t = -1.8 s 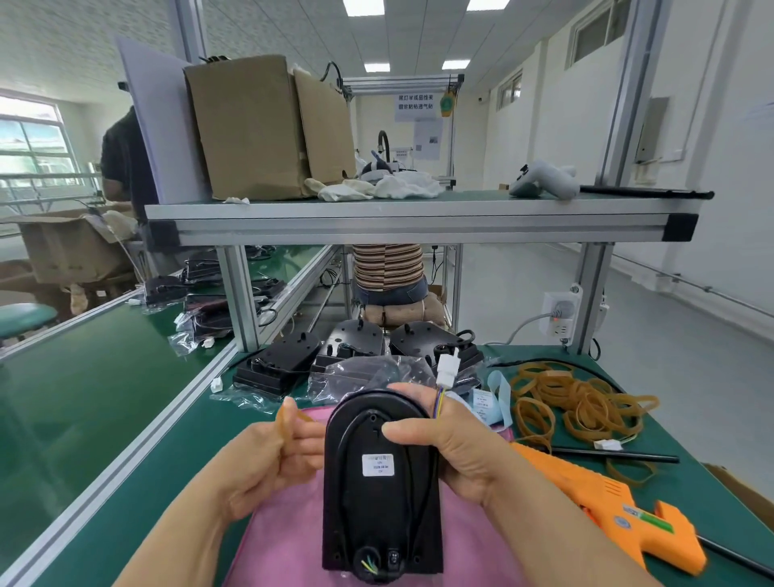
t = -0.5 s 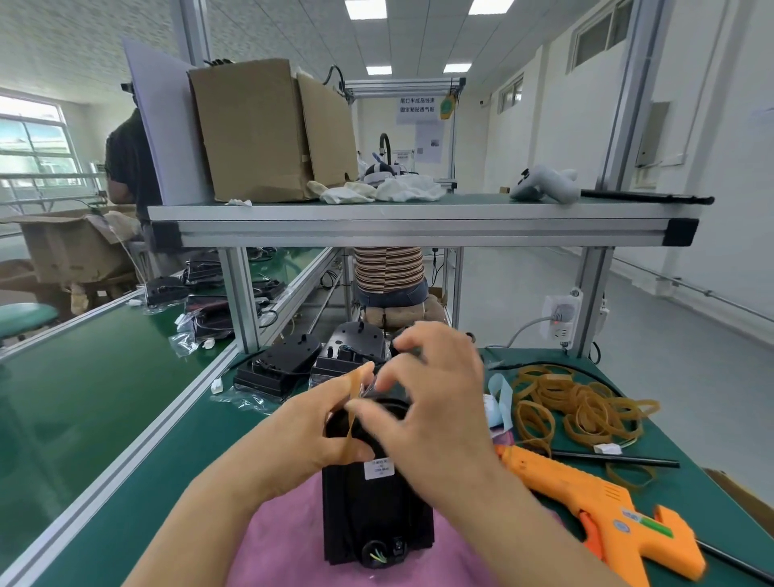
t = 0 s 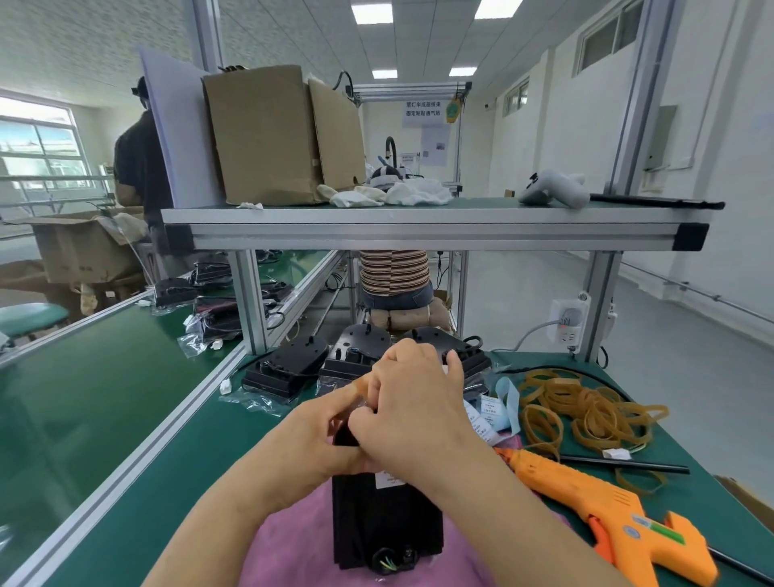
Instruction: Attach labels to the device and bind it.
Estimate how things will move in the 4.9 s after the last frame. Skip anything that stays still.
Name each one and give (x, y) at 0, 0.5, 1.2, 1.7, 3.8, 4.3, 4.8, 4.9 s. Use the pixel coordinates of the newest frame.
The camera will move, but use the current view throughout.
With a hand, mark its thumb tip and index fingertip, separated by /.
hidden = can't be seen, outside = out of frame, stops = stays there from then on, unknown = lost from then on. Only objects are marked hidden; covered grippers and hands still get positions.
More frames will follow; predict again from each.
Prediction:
black and red tail light device: (387, 493) (389, 486) (389, 486) (390, 479) (366, 432) (382, 485) (395, 529) (392, 528)
tan rubber band: (384, 414) (406, 432) (409, 451) (407, 443) (372, 475) (382, 569) hidden hidden
left hand: (379, 465)/(398, 388) (383, 457)/(397, 382) (383, 456)/(396, 395) (381, 441)/(392, 384) (326, 460)/(342, 479) (349, 382)/(363, 399) (348, 437)/(360, 474) (347, 441)/(353, 482)
right hand: (361, 405)/(367, 397) (413, 383)/(402, 386) (439, 414)/(409, 410) (434, 419)/(411, 417) (387, 452)/(378, 390) (389, 430)/(401, 411) (433, 438)/(454, 465) (487, 405)/(495, 426)

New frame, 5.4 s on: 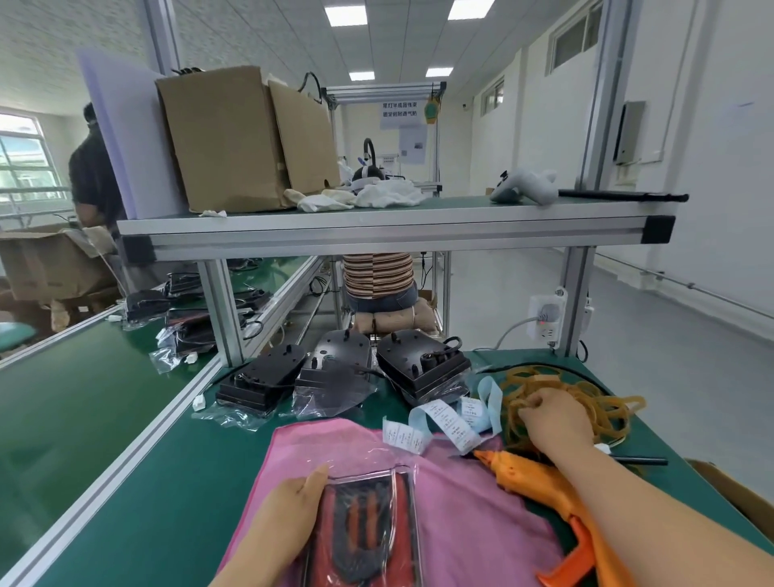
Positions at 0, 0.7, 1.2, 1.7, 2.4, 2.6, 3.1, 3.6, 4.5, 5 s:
black and red tail light device: (363, 535) (362, 544) (362, 544) (365, 548) (363, 506) (357, 515) (366, 513) (362, 516) (345, 539) (349, 533)
tan rubber band: hidden (440, 395) (346, 462) (317, 453) (268, 438) (295, 443) (280, 448) (310, 450) (328, 438) (346, 439)
left hand: (320, 457)/(326, 509) (337, 402)/(346, 403) (341, 436)/(345, 451) (276, 456)/(292, 445) (291, 421)/(335, 397) (325, 457)/(344, 402) (322, 446)/(320, 395) (346, 470)/(354, 418) (354, 464)/(363, 424) (345, 476)/(363, 448)
right hand: (526, 407)/(523, 413) (437, 380)/(432, 376) (372, 448)/(382, 438) (373, 492)/(385, 492) (379, 439)/(382, 414) (368, 455)/(376, 428) (379, 456)/(387, 427) (371, 444)/(385, 382) (320, 452)/(327, 465) (347, 370)/(332, 383)

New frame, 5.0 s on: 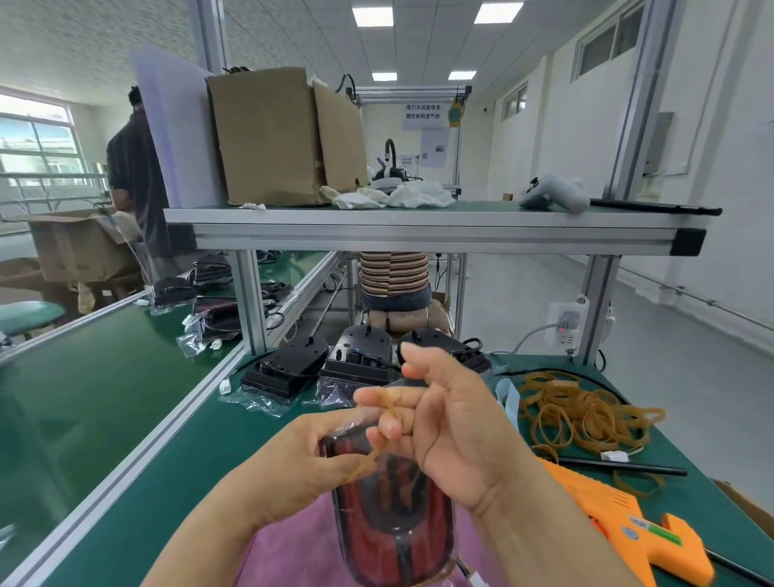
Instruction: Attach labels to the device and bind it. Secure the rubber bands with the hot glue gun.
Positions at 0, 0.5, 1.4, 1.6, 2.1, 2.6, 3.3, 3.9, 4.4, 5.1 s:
black and red tail light device: (392, 506) (398, 504) (396, 500) (404, 498) (406, 500) (397, 494) (378, 473) (385, 488) (395, 494) (395, 494)
tan rubber band: hidden hidden (404, 584) (407, 584) (408, 584) (403, 574) (388, 427) (390, 430) stops
tan rubber band: (383, 424) (418, 451) (413, 462) (419, 460) (420, 463) (399, 462) (393, 477) (388, 489) (411, 503) (411, 503)
left hand: (377, 459)/(396, 434) (378, 464)/(404, 423) (375, 460)/(380, 409) (388, 453)/(388, 416) (390, 449)/(397, 415) (383, 459)/(391, 414) (316, 398)/(372, 422) (350, 451)/(386, 469) (371, 496)/(397, 481) (370, 502)/(392, 485)
right hand: (393, 357)/(373, 370) (466, 391)/(474, 353) (453, 435)/(448, 425) (462, 437)/(456, 432) (483, 452)/(463, 443) (422, 461)/(413, 422) (402, 500)/(401, 433) (419, 508)/(395, 481) (564, 519)/(600, 537) (588, 556)/(601, 546)

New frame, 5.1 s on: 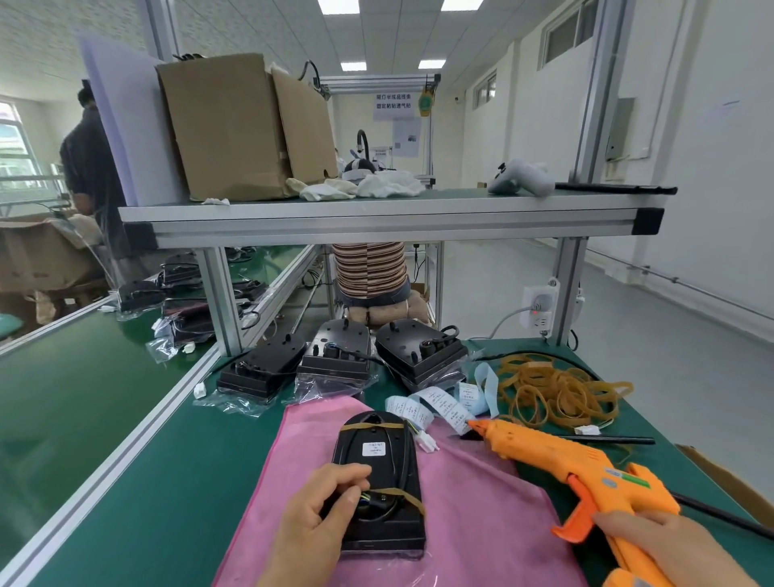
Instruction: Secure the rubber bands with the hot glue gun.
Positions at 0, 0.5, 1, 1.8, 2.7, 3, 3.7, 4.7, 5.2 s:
orange hot glue gun: (599, 482) (569, 470) (499, 442) (473, 458) (465, 456) (462, 457) (454, 461) hidden hidden
left hand: (353, 495)/(373, 476) (342, 492)/(367, 478) (328, 481)/(348, 467) (330, 483)/(350, 471) stops

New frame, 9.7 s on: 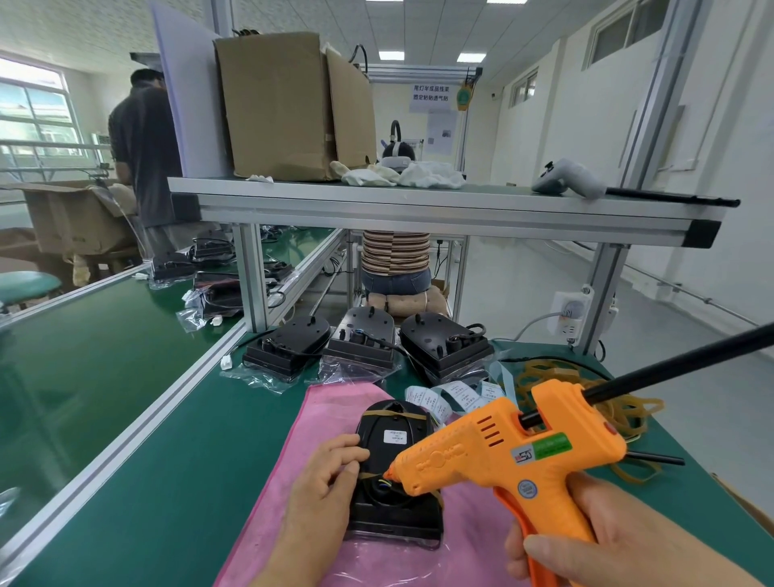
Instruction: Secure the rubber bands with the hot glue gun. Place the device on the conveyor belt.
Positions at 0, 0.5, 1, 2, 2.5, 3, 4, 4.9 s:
black and red tail light device: (394, 473) (394, 473) (394, 473) (394, 473) (394, 473) (323, 458) (104, 409) outside
tan rubber band: (394, 414) (394, 414) (394, 414) (394, 414) (394, 414) (321, 396) (76, 337) outside
tan rubber band: (373, 476) (373, 476) (373, 476) (373, 476) (373, 476) (304, 460) (110, 414) outside
orange hot glue gun: (524, 455) (523, 460) hidden hidden hidden (622, 513) (622, 513) hidden
right hand: (510, 531)/(494, 467) (513, 550)/(493, 468) unknown

